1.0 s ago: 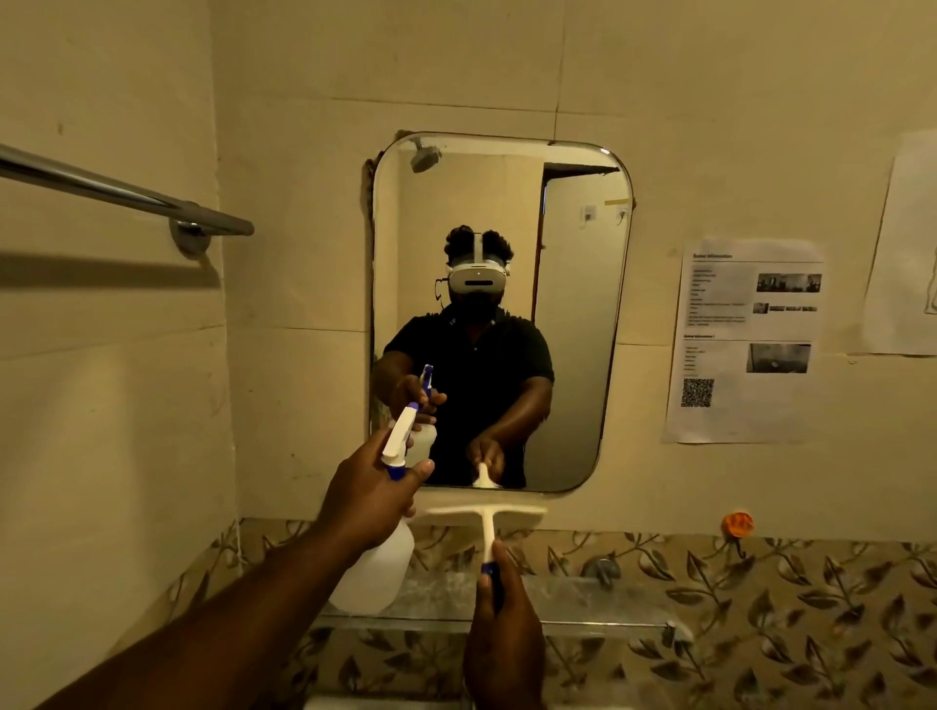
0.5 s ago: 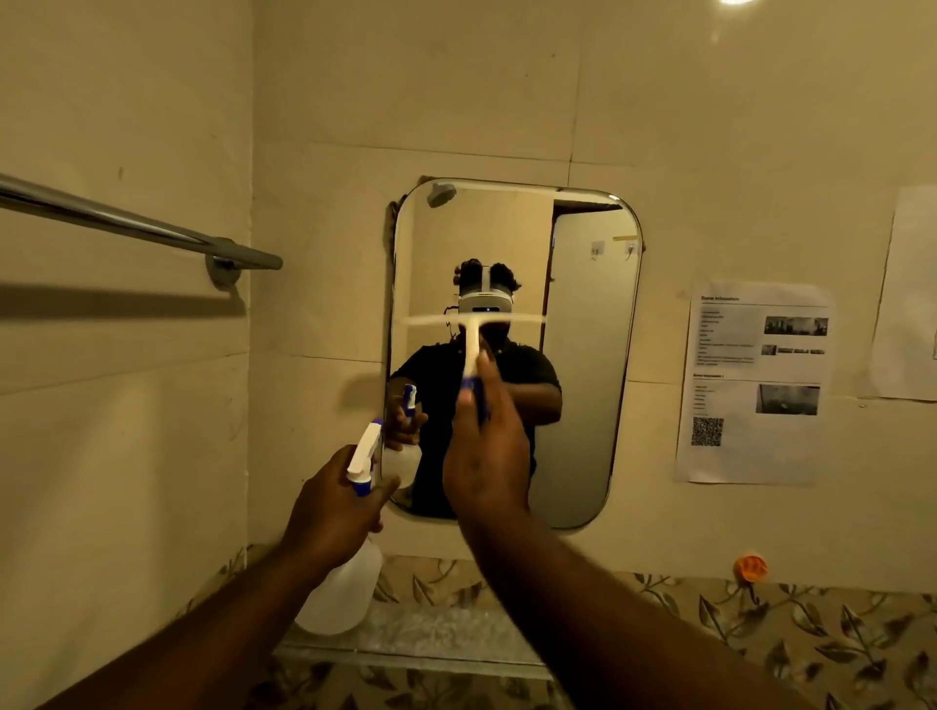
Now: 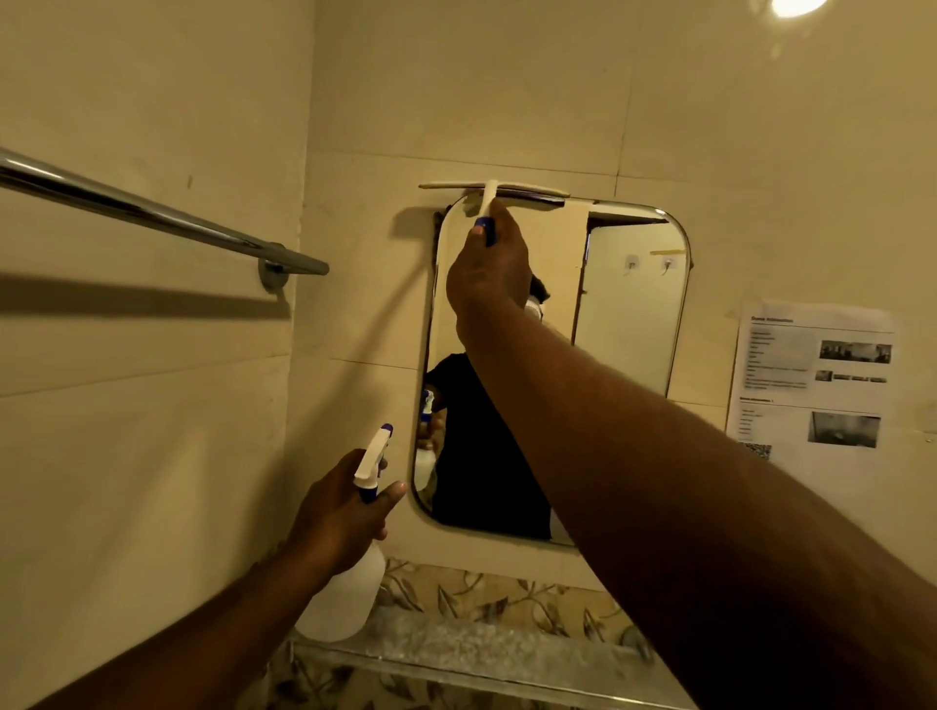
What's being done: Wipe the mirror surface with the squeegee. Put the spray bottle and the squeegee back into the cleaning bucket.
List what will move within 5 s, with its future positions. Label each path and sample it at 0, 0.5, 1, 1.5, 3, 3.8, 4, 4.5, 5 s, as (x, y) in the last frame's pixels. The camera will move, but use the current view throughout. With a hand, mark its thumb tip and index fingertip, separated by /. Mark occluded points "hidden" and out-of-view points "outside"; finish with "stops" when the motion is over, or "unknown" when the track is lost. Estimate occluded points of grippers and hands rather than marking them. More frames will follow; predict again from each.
white spray bottle with blue nozzle: (353, 571) (344, 581) (387, 597) (445, 614) hidden hidden outside outside outside
white squeegee with blue handle: (488, 208) (473, 321) (486, 532) (564, 580) hidden hidden outside outside outside
left hand: (403, 479)/(386, 467) (395, 490)/(379, 473) (438, 508)/(423, 493) (495, 526)/(479, 504) unknown
right hand: (478, 239)/(493, 210) (469, 356)/(486, 326) (493, 595)/(497, 549) (590, 660)/(584, 602) unknown

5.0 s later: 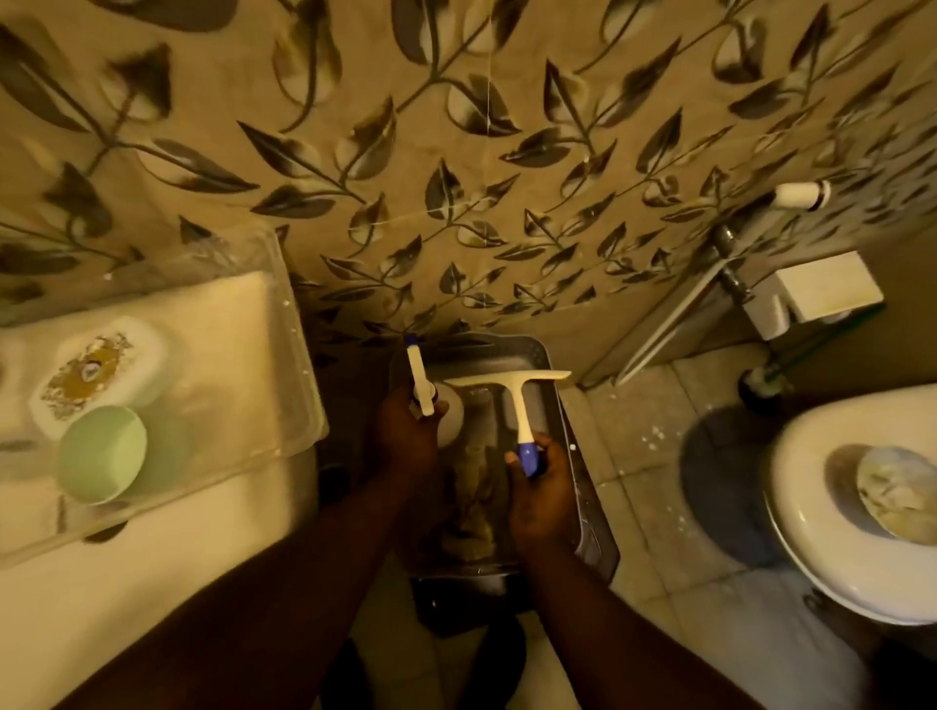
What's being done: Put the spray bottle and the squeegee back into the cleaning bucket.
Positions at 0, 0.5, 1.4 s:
white squeegee with blue handle: (521, 416) (491, 414) (493, 418)
right hand: (506, 454)/(524, 439) (485, 456)/(489, 439) (485, 457)/(502, 437)

